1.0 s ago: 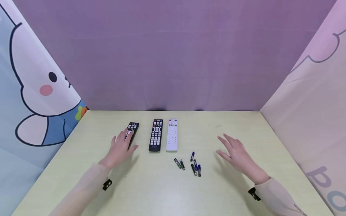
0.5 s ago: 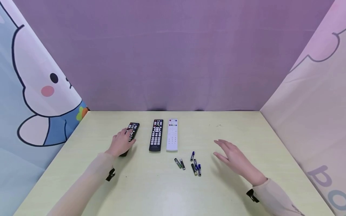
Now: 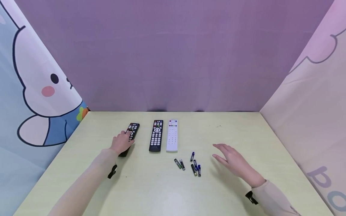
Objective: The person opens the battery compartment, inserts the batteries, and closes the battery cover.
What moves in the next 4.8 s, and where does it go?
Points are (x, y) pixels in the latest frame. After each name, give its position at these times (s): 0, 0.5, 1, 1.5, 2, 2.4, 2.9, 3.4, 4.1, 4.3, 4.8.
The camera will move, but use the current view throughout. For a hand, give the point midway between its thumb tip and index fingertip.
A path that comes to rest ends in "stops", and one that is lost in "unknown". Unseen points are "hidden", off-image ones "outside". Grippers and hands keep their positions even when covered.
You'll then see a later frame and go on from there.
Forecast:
large black remote control: (130, 139) (130, 139) (129, 139) (131, 136) (138, 130) (142, 130) (150, 135) (157, 139) (161, 141) (161, 142) (161, 144)
black battery cover: hidden hidden hidden hidden hidden hidden (160, 151) (172, 152) (176, 154) (177, 156) (177, 159)
left hand: (130, 137) (130, 137) (130, 137) (131, 132) (135, 127) (138, 129) (146, 135) (152, 141) (152, 135) (147, 129) (137, 122)
right hand: (213, 150) (213, 152) (210, 152) (207, 152) (202, 153) (196, 154) (188, 156) (179, 155) (178, 158) (179, 158) (179, 162)

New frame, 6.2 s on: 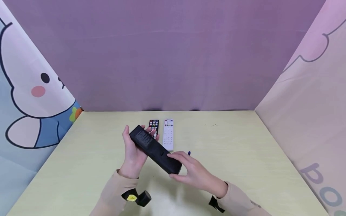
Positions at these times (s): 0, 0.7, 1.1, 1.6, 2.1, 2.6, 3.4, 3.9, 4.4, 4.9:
large black remote control: (155, 150) (157, 151) (158, 152) (159, 153) (156, 153) (156, 154) (152, 156) (150, 156) stops
black battery cover: (170, 164) (172, 165) (172, 164) (174, 163) (176, 160) (177, 156) (200, 145) (210, 148) (214, 152) (213, 150)
left hand: (135, 126) (138, 126) (141, 126) (142, 126) (138, 127) (137, 128) (133, 130) (131, 130) stops
right hand: (167, 166) (164, 164) (164, 165) (167, 163) (172, 160) (175, 157) (198, 141) (206, 145) (210, 149) (211, 151)

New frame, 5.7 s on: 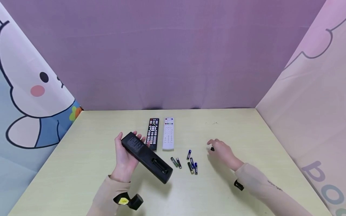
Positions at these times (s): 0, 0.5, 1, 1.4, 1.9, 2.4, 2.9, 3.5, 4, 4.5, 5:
large black remote control: (147, 157) (146, 158) (146, 158) (146, 158) (146, 158) (146, 159) (147, 159) (148, 159) (151, 158) (154, 158) (157, 158)
blue battery: (196, 169) (196, 169) (196, 169) (196, 169) (195, 168) (197, 168) (199, 164) (192, 158) (184, 157) (176, 159) (171, 162)
left hand: (128, 132) (127, 132) (127, 132) (127, 133) (127, 133) (128, 133) (128, 134) (129, 134) (132, 134) (136, 133) (139, 132)
right hand: (208, 148) (200, 155) (196, 163) (195, 165) (194, 167) (194, 167) (196, 164) (191, 157) (183, 155) (175, 156) (169, 159)

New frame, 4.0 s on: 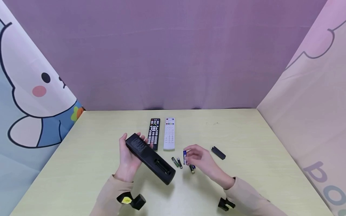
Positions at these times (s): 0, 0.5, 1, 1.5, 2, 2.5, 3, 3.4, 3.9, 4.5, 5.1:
blue battery: (185, 157) (176, 159) (171, 162) (169, 162) (168, 163) (168, 165) (169, 167) (169, 167) (168, 167) (166, 168) (164, 168)
left hand: (132, 133) (136, 133) (139, 132) (139, 131) (139, 130) (138, 129) (139, 130) (139, 130) (138, 131) (137, 132) (135, 133)
right hand: (184, 155) (176, 156) (170, 159) (167, 161) (166, 162) (163, 169) (164, 171) (165, 171) (164, 172) (171, 163) (184, 155)

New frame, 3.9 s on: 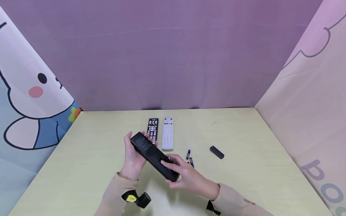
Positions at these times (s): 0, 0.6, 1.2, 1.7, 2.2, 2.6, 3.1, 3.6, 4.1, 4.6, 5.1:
blue battery: (191, 162) (191, 162) (191, 162) (191, 162) (191, 162) (191, 162) (193, 163) (192, 160) (190, 157) (186, 157) (181, 159)
right hand: (162, 172) (169, 163) (182, 155) (190, 155) (190, 158) (190, 160) (190, 162) (189, 160) (188, 157) (184, 158) (180, 160)

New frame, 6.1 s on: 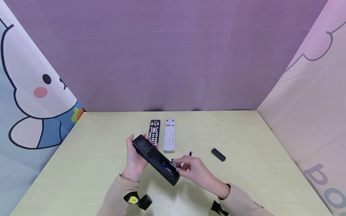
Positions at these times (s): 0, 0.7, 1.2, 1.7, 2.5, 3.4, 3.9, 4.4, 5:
blue battery: (176, 165) (173, 168) (173, 168) (172, 169) (170, 168) stops
right hand: (175, 167) (172, 170) (171, 171) (173, 172) (172, 170) (170, 172) (172, 171) (181, 163) (197, 155)

